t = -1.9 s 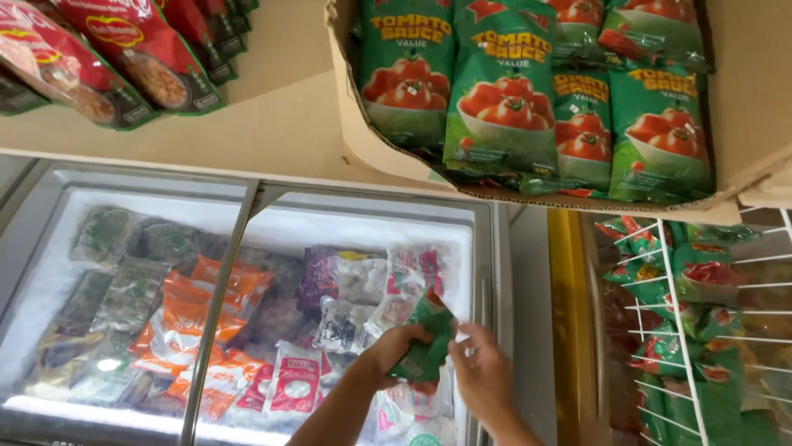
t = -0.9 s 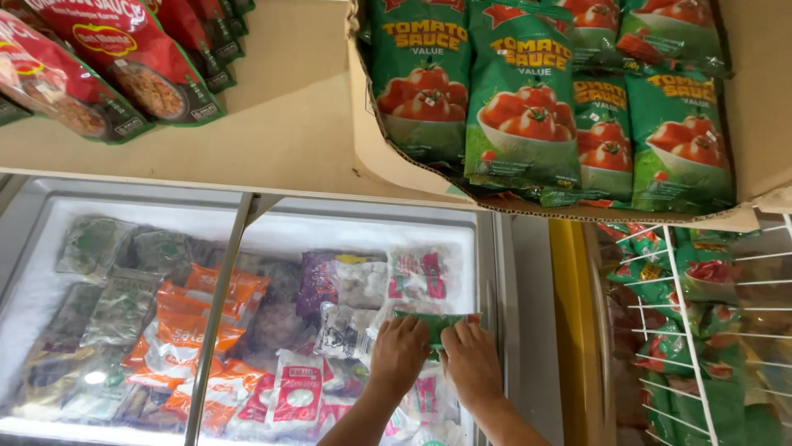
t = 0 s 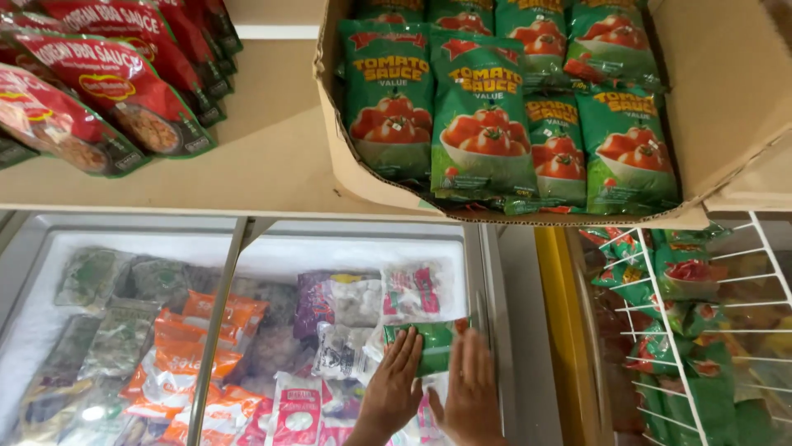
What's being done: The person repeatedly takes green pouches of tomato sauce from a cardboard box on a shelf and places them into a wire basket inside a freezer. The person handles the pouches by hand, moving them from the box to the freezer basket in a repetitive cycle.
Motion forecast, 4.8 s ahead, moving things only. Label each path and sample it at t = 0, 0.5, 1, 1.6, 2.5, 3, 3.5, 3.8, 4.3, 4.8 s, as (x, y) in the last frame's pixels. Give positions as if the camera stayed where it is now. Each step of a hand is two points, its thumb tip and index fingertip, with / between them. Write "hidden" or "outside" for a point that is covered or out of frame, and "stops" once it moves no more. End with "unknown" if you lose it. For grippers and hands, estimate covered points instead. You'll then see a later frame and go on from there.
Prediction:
green tomato sauce pouch: (428, 346) (427, 351) (424, 343) (429, 347) (432, 349) (454, 365) (474, 378) (485, 374) (490, 400) (542, 360)
left hand: (417, 378)/(418, 335) (416, 359)/(416, 341) (410, 342)/(416, 334) (409, 344)/(418, 338) (418, 367)/(419, 318) (450, 375)/(456, 389) (488, 385)/(489, 393) (492, 362)/(484, 382) (491, 369)/(484, 338) (581, 363)/(569, 340)
right hand: (435, 380)/(477, 340) (438, 370)/(470, 329) (442, 338)/(442, 334) (462, 341)/(457, 334) (439, 349)/(445, 340) (449, 337)/(444, 340) (487, 329)/(468, 341) (505, 328)/(459, 346) (497, 362)/(475, 359) (574, 316)/(542, 300)

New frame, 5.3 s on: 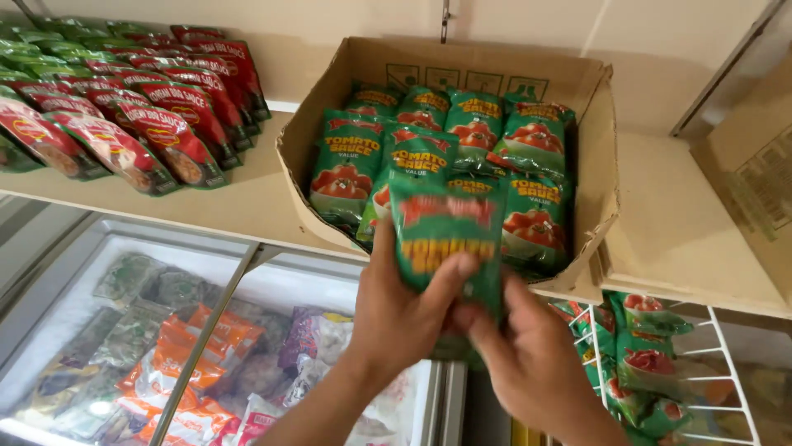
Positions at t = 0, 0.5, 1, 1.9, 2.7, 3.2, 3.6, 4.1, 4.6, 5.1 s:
green tomato sauce pouch: (448, 260) (478, 187) (475, 186) (470, 201) stops
green chili sauce pouch: hidden hidden hidden hidden outside outside outside outside (618, 408) (618, 408)
left hand: (466, 261)/(424, 217) (491, 174)/(472, 133) (480, 177)/(481, 134) outside outside/(677, 426) (503, 419)/(507, 430) (439, 413)/(447, 419) (582, 437)/(570, 425) outside outside
right hand: (459, 318)/(454, 274) (487, 213)/(514, 172) (488, 209)/(511, 166) outside outside (527, 435)/(501, 431) (483, 411)/(445, 412) outside/(595, 442) outside outside

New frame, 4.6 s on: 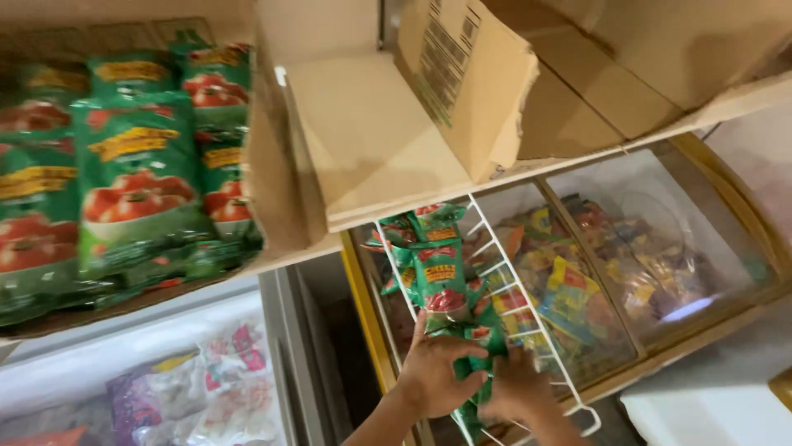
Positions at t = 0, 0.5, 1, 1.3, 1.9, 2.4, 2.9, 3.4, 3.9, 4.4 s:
green chili sauce pouch: hidden (507, 359) (490, 358) (486, 352) hidden hidden hidden hidden hidden hidden
green tomato sauce pouch: hidden hidden hidden hidden (510, 336) (511, 334) (433, 372) (277, 397) (217, 437) (226, 430)
left hand: (483, 383)/(486, 360) (469, 341)/(460, 315) (449, 346)/(444, 338) (476, 348)/(471, 330) (465, 314)/(443, 300) (497, 335)/(491, 330) (407, 368)/(419, 373) (271, 434)/(267, 427) outside/(212, 423) outside
right hand: (483, 397)/(494, 356) (534, 370)/(526, 359) (533, 362)/(520, 356) (466, 385)/(478, 404) (532, 342)/(535, 313) (548, 335)/(532, 320) (468, 325)/(447, 319) (295, 364)/(285, 390) (239, 430)/(242, 395) outside/(242, 437)

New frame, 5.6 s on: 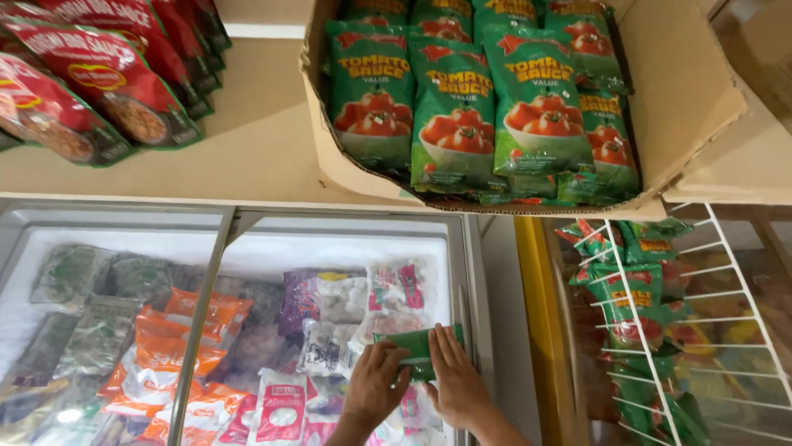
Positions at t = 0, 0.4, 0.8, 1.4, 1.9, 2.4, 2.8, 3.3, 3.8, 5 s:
green tomato sauce pouch: (418, 352) (417, 352) (424, 352) (420, 351) (421, 351) (426, 353) (428, 336) (416, 313) (416, 307) (408, 314)
left hand: (406, 372)/(405, 357) (406, 365)/(396, 343) (425, 361)/(408, 323) (422, 357)/(408, 320) (420, 355)/(408, 319) (421, 355)/(409, 321) (420, 330)/(417, 332) (417, 355)/(388, 306) (403, 320)/(408, 303) (376, 317)/(374, 310)
right hand: (421, 385)/(432, 330) (422, 382)/(434, 330) (422, 400)/(435, 341) (426, 391)/(434, 336) (419, 389)/(443, 334) (421, 402)/(439, 341) (438, 354)/(431, 325) (421, 363)/(447, 308) (434, 335)/(427, 307) (418, 336)/(422, 294)

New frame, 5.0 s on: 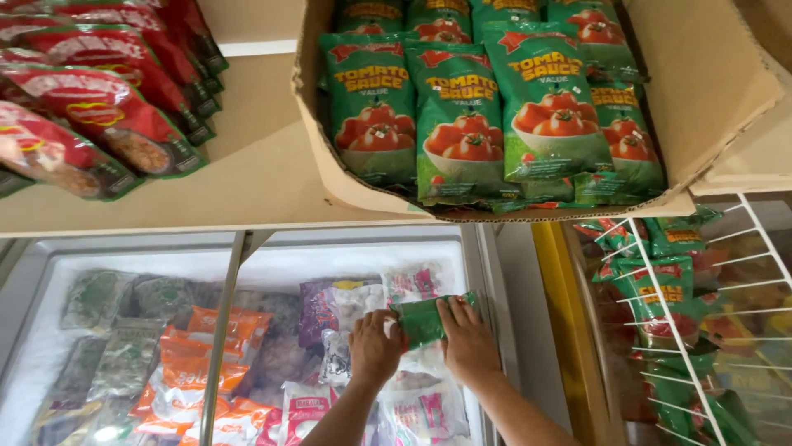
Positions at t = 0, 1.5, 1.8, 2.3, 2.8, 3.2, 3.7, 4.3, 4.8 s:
green tomato sauce pouch: (427, 321) (462, 340) (518, 333) (659, 215) (647, 64) (620, 102) (611, 105) (616, 84) (618, 88)
left hand: (394, 326)/(392, 318) (421, 299)/(443, 296) (458, 317)/(488, 321) (690, 272)/(671, 241) (711, 103)/(664, 38) (655, 133)/(615, 61) (677, 129)/(610, 51) (666, 162)/(672, 63) (687, 173)/(675, 163)
right hand: (438, 343)/(439, 299) (480, 356)/(480, 350) (558, 329)/(562, 292) (700, 87)/(693, 39) outside (609, 18)/outside (627, 55)/(613, 54) (608, 20)/outside (593, 22)/(585, 16)

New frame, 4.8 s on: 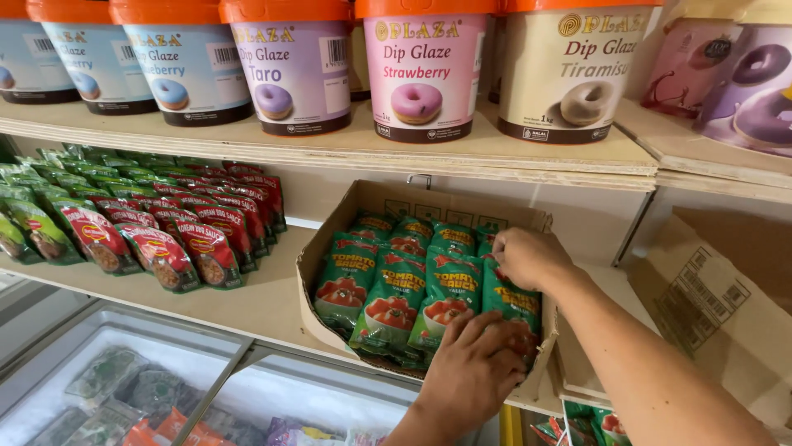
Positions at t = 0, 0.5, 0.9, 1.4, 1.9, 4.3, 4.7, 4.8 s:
green tomato sauce pouch: (511, 307) (509, 318) (509, 319) (496, 319) stops
left hand: (518, 374)/(515, 366) (504, 353)/(464, 308) (506, 322)/(470, 273) outside outside outside outside outside
right hand: (500, 263)/(499, 258) (493, 264)/(496, 264) (496, 238)/(493, 230) (608, 355)/(604, 344) outside unknown

